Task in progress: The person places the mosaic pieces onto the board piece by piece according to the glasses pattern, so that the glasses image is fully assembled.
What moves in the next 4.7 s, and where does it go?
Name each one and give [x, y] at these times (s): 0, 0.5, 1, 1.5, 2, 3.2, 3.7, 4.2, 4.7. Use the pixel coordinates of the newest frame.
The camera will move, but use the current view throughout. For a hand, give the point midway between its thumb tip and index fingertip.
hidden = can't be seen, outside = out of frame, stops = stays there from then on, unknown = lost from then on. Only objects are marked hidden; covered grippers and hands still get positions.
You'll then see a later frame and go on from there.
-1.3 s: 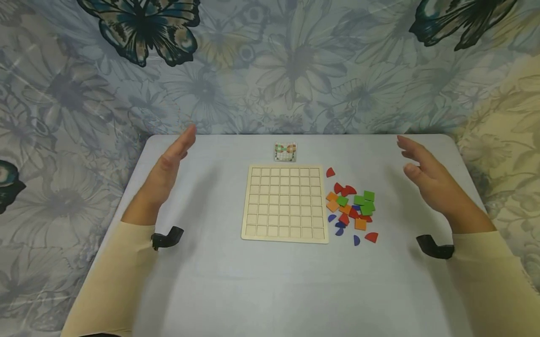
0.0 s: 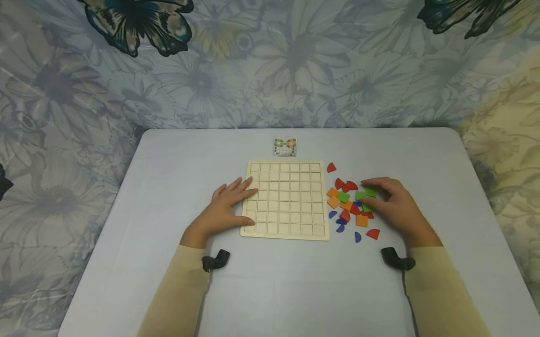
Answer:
green square tile: [360, 196] [361, 196] [366, 196] [365, 196] [368, 195] [337, 182] [291, 178] [269, 175] [262, 176]
green square tile: [370, 192] [370, 192] [376, 194] [376, 196] [380, 197] hidden [382, 200] stops
right hand: [368, 189] [368, 195] [372, 194] [372, 195] [375, 195] [343, 180] [299, 177] [275, 173] [271, 172]

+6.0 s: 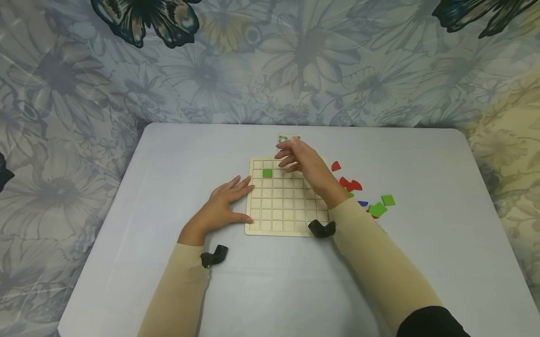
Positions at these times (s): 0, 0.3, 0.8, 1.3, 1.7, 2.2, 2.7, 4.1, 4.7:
red quarter-circle tile: [343, 182] [343, 182] [343, 182] [343, 182] [343, 182] [343, 181] [341, 179] [322, 172] [289, 172]
right hand: [290, 144] [309, 140] [344, 142] [376, 148] [370, 156] [351, 179] [348, 181] [328, 168] [297, 169]

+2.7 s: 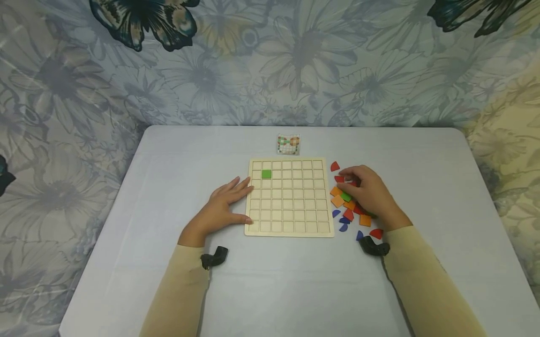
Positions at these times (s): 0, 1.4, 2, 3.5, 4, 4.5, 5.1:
red quarter-circle tile: [340, 179] [320, 172] [287, 173] [256, 174] stops
right hand: [347, 181] [327, 168] [295, 170] [264, 170] [261, 166] [271, 154] [298, 149]

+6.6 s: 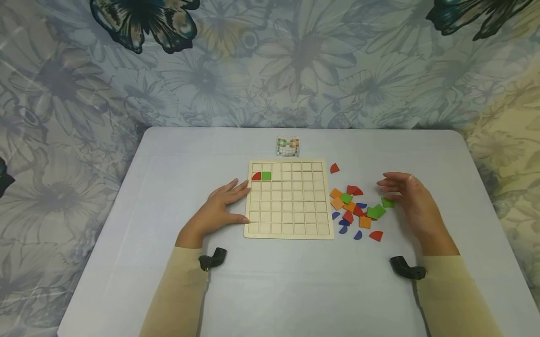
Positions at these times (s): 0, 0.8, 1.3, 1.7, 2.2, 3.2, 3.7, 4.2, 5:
green square tile: [388, 202] [388, 202] [396, 201] [399, 195] [382, 196] [303, 194] [274, 189] [258, 185] [255, 184]
right hand: [402, 175] [398, 201] [400, 199] [402, 195] [390, 192] [311, 190] [282, 186] [268, 183] [262, 181]

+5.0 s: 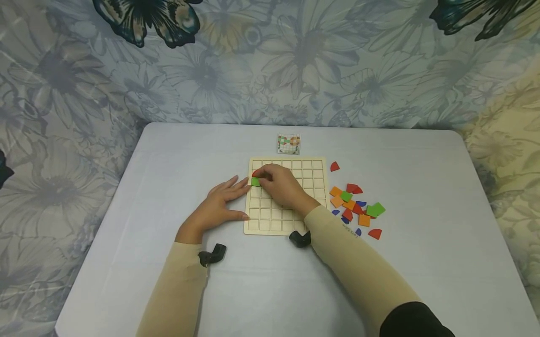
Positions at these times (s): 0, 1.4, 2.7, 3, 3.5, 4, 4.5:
right hand: [263, 178] [261, 179] [293, 160] [317, 153] [345, 144] [341, 160] [343, 167]

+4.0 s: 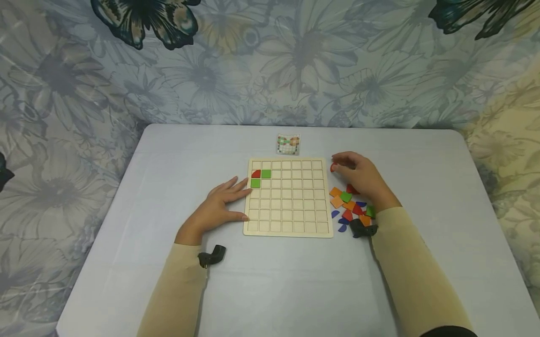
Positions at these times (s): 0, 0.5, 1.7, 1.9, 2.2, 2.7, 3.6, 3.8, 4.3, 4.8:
red quarter-circle tile: [334, 168] [337, 169] [344, 168] [343, 167] [341, 162] [326, 159] [292, 169] [287, 171] [277, 173] [277, 173]
right hand: [340, 161] [342, 167] [349, 169] [348, 169] [346, 165] [331, 159] [300, 167] [294, 169] [286, 171] [284, 170]

